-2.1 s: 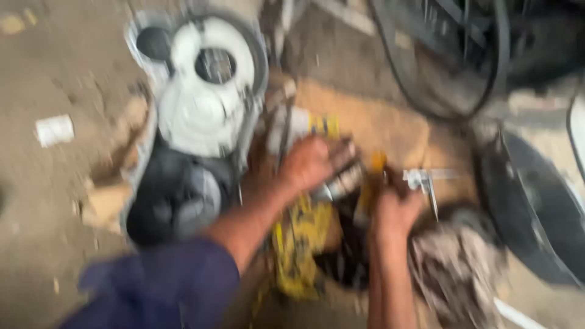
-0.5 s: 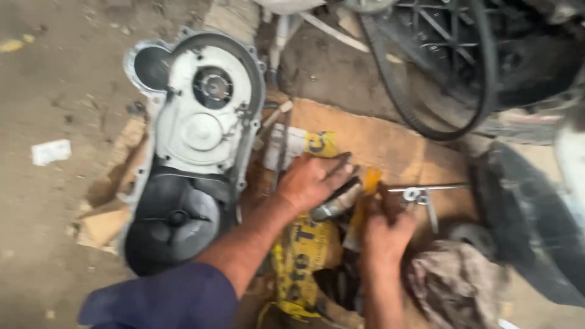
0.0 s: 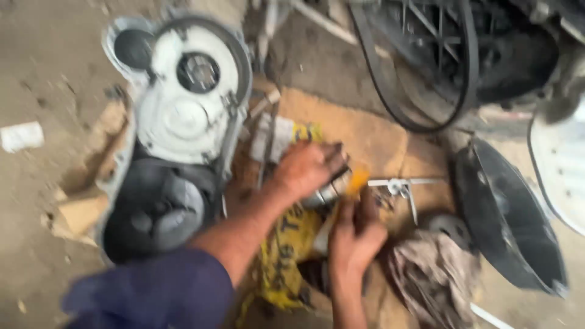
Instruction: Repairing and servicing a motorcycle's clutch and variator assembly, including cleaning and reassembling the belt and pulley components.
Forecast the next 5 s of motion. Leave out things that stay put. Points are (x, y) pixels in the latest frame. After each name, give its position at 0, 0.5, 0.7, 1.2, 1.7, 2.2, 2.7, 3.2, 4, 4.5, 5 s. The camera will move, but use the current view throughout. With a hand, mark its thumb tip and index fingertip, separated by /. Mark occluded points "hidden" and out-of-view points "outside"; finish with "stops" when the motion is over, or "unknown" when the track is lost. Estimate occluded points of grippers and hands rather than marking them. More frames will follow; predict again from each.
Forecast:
orange hacksaw blade: (347, 196) (355, 184) (372, 175) (361, 199) (351, 197) (343, 188) (361, 162) (366, 167) (322, 262) stops
clutch pulley assembly: (327, 185) (336, 180) (340, 187) (333, 191) (331, 183) (326, 179) (331, 166) (332, 183) (313, 185) (349, 178) (314, 188)
dirty beige rag: (434, 277) (434, 277) (434, 277) (434, 277) (434, 277) (434, 277) (434, 277) (434, 277) (445, 284) (461, 262) (461, 262)
left hand: (347, 155)/(342, 146) (352, 155)/(341, 161) (357, 165)/(337, 173) (346, 164)/(343, 151) (354, 154)/(346, 144) (344, 148)/(339, 151) (350, 162)/(345, 151) (350, 160)/(320, 175) (323, 162)/(325, 149) (358, 154)/(328, 145) (265, 181)/(275, 172)
right hand: (352, 201)/(366, 188) (362, 192)/(371, 193) (364, 178)/(365, 173) (364, 184)/(367, 168) (356, 198)/(368, 183) (344, 196)/(362, 180) (369, 186)/(372, 175) (367, 168)/(375, 156) (427, 268)/(442, 256) (389, 197)/(366, 138) (350, 215)/(337, 157)

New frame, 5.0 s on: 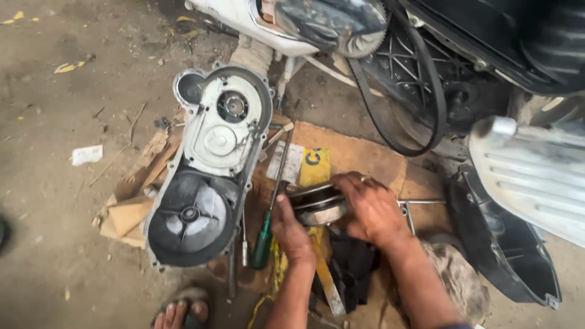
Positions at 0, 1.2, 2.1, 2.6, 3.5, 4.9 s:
clutch pulley assembly: (317, 204) (367, 133) (381, 121) (381, 116) (394, 106) (412, 121)
black drive belt: (404, 91) (397, 99) (401, 87) (403, 92) (410, 80) (419, 87)
left hand: (279, 197)/(287, 193) (328, 109)/(352, 110) (355, 84)/(349, 105) (392, 32)/(367, 54) (389, 41)/(380, 58) (390, 67)/(395, 86)
right hand: (345, 224)/(334, 179) (401, 159)/(414, 156) (368, 146)/(421, 129) (366, 146)/(417, 131) (380, 126)/(431, 116) (404, 148)/(436, 140)

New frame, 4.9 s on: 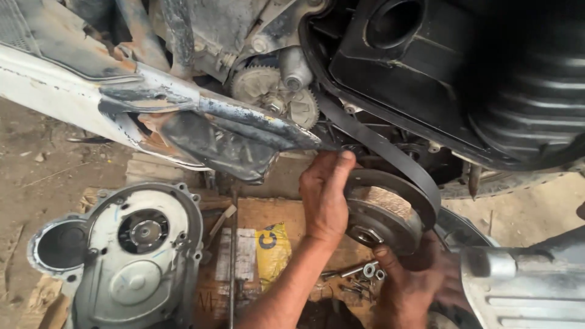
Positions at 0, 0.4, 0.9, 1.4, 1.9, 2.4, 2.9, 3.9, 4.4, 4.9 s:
clutch pulley assembly: (386, 212) (397, 216) (403, 211) (384, 214) (404, 210) (390, 210) (390, 222) (394, 229) (391, 229) (374, 234)
black drive belt: (379, 146) (385, 151) (393, 150) (382, 159) (381, 147) (369, 145) (372, 155) (374, 168) (372, 169) (348, 164)
left hand: (343, 153)/(354, 171) (361, 163)/(362, 183) (380, 149)/(376, 176) (371, 149)/(367, 164) (354, 143)/(375, 173) (353, 134)/(369, 169) (338, 151)/(365, 175) (350, 155)/(369, 184) (352, 153)/(368, 180) (349, 161)/(337, 188)
right hand: (382, 246)/(415, 218) (378, 251)/(414, 211) (379, 245)/(414, 228) (364, 251)/(410, 220) (374, 253)/(373, 239) (361, 255)/(376, 224) (369, 259)/(427, 230) (357, 255)/(455, 246) (359, 262)/(408, 232) (406, 180)/(344, 221)

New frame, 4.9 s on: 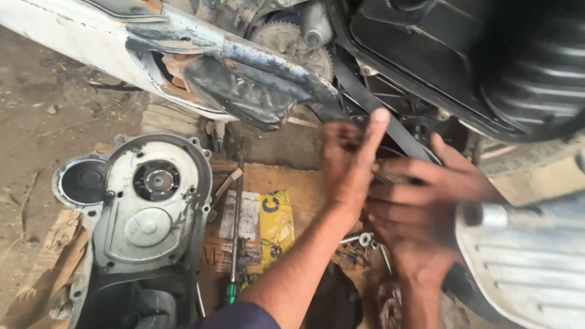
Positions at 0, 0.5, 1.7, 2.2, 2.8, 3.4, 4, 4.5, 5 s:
clutch pulley assembly: (402, 187) (398, 182) (420, 180) (416, 181) (415, 184) (414, 187) (420, 193) (415, 198) (426, 200)
black drive belt: (384, 123) (370, 106) (407, 128) (410, 122) (409, 126) (406, 131) (412, 133) (401, 139) (408, 142)
silver ribbed folding footrest: (526, 260) (526, 260) (526, 260) (526, 260) hidden hidden (556, 249) stops
left hand: (386, 120)/(366, 149) (402, 117)/(389, 120) (398, 109)/(384, 139) (406, 115)/(394, 132) (407, 118)/(395, 146) (406, 118)/(384, 152) (409, 124)/(397, 152) (408, 130)/(390, 165) (400, 131)/(398, 163)
right hand: (437, 139)/(378, 173) (406, 231)/(379, 207) (392, 209)/(430, 169) (379, 233)/(415, 195) unknown

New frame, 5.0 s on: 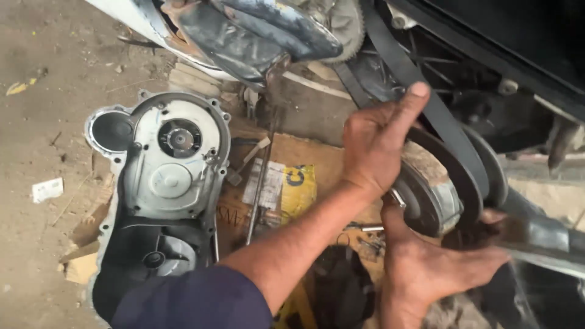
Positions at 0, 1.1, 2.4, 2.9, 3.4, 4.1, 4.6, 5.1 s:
clutch pulley assembly: (441, 183) (417, 179) (467, 196) (412, 193) (456, 180) (433, 190) (433, 178) (446, 176)
black drive belt: (428, 105) (415, 111) (458, 111) (407, 114) (441, 105) (414, 111) (423, 115) (431, 108)
left hand: (415, 87)/(413, 133) (394, 64)/(418, 114) (436, 98)/(427, 149) (402, 95)/(401, 140) (423, 83)/(429, 134) (388, 87)/(415, 127) (389, 78)/(433, 92) (397, 87)/(428, 127)
right hand: (390, 201)/(478, 212) (375, 208)/(469, 218) (426, 225)/(491, 218) (365, 224)/(457, 227) (402, 207)/(494, 217) (382, 213)/(483, 214) (397, 205)/(493, 198) (406, 212)/(508, 199)

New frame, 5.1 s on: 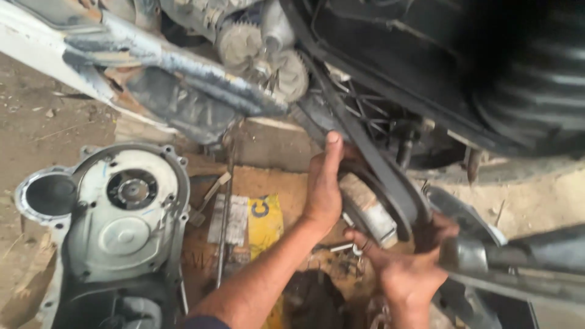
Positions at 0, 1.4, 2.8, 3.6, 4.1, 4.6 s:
clutch pulley assembly: (380, 203) (398, 233) (378, 233) (317, 232) (343, 240) (371, 254)
black drive belt: (361, 151) (375, 170) (337, 164) (307, 168) (323, 169) (344, 174)
left hand: (332, 139)/(362, 164) (364, 165)/(371, 187) (363, 177)/(357, 183) (316, 182)/(314, 187) (333, 171)/(329, 188) (360, 185)/(348, 194)
right hand: (356, 235)/(427, 215) (363, 252)/(440, 249) (344, 263)/(404, 238) (334, 187)/(317, 182) (349, 221)/(332, 182) (385, 226)/(373, 203)

